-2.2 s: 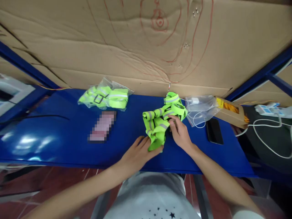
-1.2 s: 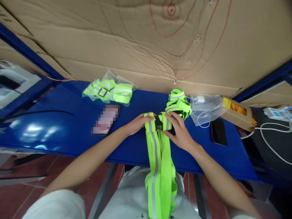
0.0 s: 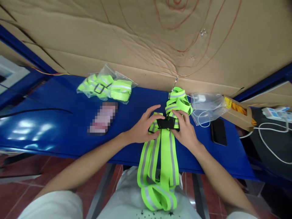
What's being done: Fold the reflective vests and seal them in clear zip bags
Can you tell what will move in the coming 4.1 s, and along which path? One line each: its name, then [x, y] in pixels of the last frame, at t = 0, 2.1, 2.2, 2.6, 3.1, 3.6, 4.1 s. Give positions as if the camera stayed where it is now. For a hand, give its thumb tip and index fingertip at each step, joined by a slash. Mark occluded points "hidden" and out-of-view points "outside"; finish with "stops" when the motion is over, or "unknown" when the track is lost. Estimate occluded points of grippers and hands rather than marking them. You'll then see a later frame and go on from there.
neon green reflective strap vest: [163, 155] [156, 125] [158, 130] [159, 133] [160, 130] [169, 141] [168, 143]
left hand: [159, 129]/[164, 118] [25, 68]/[40, 69] [41, 69]/[57, 73] [56, 74]/[64, 73] unknown
right hand: [174, 128]/[171, 111] [279, 119]/[274, 119] [262, 119]/[264, 126] [233, 135]/[243, 135] [233, 140]/[237, 126] [186, 148]/[176, 131] [180, 143]/[173, 122]

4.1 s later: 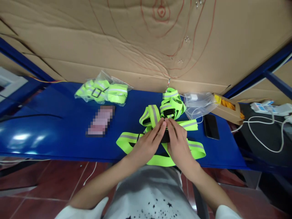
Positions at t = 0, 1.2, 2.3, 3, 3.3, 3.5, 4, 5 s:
neon green reflective strap vest: [162, 139] [161, 113] [160, 115] [159, 116] [161, 116] [165, 115] [161, 111] [164, 110]
left hand: [154, 137]/[166, 123] [171, 94]/[166, 67] [175, 98]/[172, 79] [172, 99]/[170, 83] [176, 104]/[175, 88] [180, 110]/[184, 96] [170, 87]/[173, 89] [175, 106]/[178, 98]
right hand: [174, 138]/[165, 119] [170, 90]/[169, 83] [159, 99]/[158, 82] [161, 107]/[157, 83] [168, 92]/[168, 85] [175, 91]/[174, 82] [173, 105]/[165, 86] [165, 92]/[164, 77]

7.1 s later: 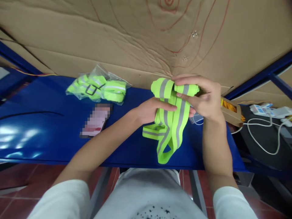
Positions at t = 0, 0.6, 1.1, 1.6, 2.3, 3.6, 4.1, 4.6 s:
neon green reflective strap vest: [171, 113] [175, 107] [175, 110] [169, 105] [165, 108] [167, 100] [162, 100] [152, 80]
left hand: [179, 108]/[189, 108] [180, 112]/[185, 104] [179, 106]/[184, 101] [188, 110]/[187, 106] [178, 103]/[184, 102] [175, 97]/[177, 92] [161, 80]/[166, 81] [148, 68]/[150, 66]
right hand: [178, 95]/[175, 85] [199, 108]/[185, 76] [174, 103]/[174, 87] [178, 95]/[165, 86] [184, 101]/[164, 90] [174, 89]/[172, 77] [171, 91]/[160, 82] [169, 86]/[167, 87]

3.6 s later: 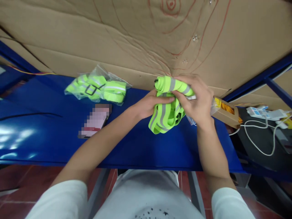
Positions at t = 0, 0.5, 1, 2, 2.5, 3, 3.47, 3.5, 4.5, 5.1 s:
neon green reflective strap vest: [168, 102] [163, 102] [154, 82] [146, 70] [168, 92] [167, 96] [173, 90] [173, 90] [169, 91] [167, 90]
left hand: [176, 100]/[177, 95] [162, 83]/[167, 83] [149, 70]/[152, 68] [133, 57]/[132, 45] [173, 98]/[166, 78] [173, 91]/[172, 80] [172, 96]/[176, 88] [169, 89]/[175, 85] [172, 104]/[172, 69] [178, 96]/[174, 81]
right hand: [175, 91]/[174, 80] [172, 93]/[161, 84] [170, 88]/[167, 89] [173, 101]/[167, 97] [166, 89]/[170, 75] [167, 87]/[172, 78] [171, 91]/[176, 81] [172, 91]/[176, 83] [169, 90]/[172, 80] [195, 80]/[183, 63]

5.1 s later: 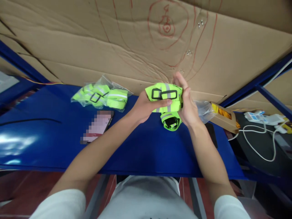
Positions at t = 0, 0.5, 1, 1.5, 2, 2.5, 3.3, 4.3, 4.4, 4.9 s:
neon green reflective strap vest: [164, 97] [149, 116] [153, 123] [153, 120] [154, 121] [150, 115] [157, 118] [160, 127] stops
clear zip bag: [204, 111] [201, 110] [186, 105] [171, 106] [169, 107] [169, 106] [172, 113] [167, 115] stops
left hand: [174, 103]/[171, 90] [153, 115]/[154, 107] [159, 127]/[158, 114] [158, 124]/[159, 114] [159, 123]/[159, 115] [155, 116]/[152, 109] [161, 123]/[157, 112] [157, 130]/[163, 123] [157, 131]/[163, 126] [158, 133]/[166, 130]
right hand: [189, 89]/[179, 74] [188, 111]/[188, 111] [182, 114]/[182, 113] [173, 119]/[170, 120] [172, 120]/[169, 121] [163, 126]/[161, 125] [166, 123]/[167, 127] [164, 127]/[163, 124] [165, 127]/[164, 124] [166, 126]/[165, 127]

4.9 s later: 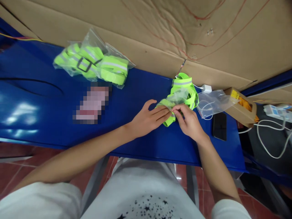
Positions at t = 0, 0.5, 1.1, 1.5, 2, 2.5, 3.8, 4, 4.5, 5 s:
neon green reflective strap vest: [167, 112] [167, 113] [173, 115] [173, 119] [169, 122] [165, 128] [163, 127] [167, 127] [154, 133] [157, 127]
clear zip bag: [177, 99] [175, 99] [163, 123] [163, 122] [165, 124] [161, 131] [162, 126] [166, 127] [155, 128] [161, 124]
left hand: [163, 118]/[173, 117] [166, 119]/[169, 109] [172, 136]/[172, 113] [173, 128]/[175, 117] [175, 139]/[179, 115] [178, 135]/[174, 123] [169, 129]/[173, 100] [171, 125]/[176, 113] [166, 101]/[175, 113] [168, 105]/[170, 112]
right hand: [175, 112]/[172, 113] [165, 123]/[164, 109] [180, 119]/[183, 98] [177, 124]/[178, 108] [171, 127]/[170, 111] [173, 128]/[167, 118] [173, 125]/[170, 120] [178, 119]/[175, 112] [167, 130]/[163, 131] [180, 116]/[178, 107]

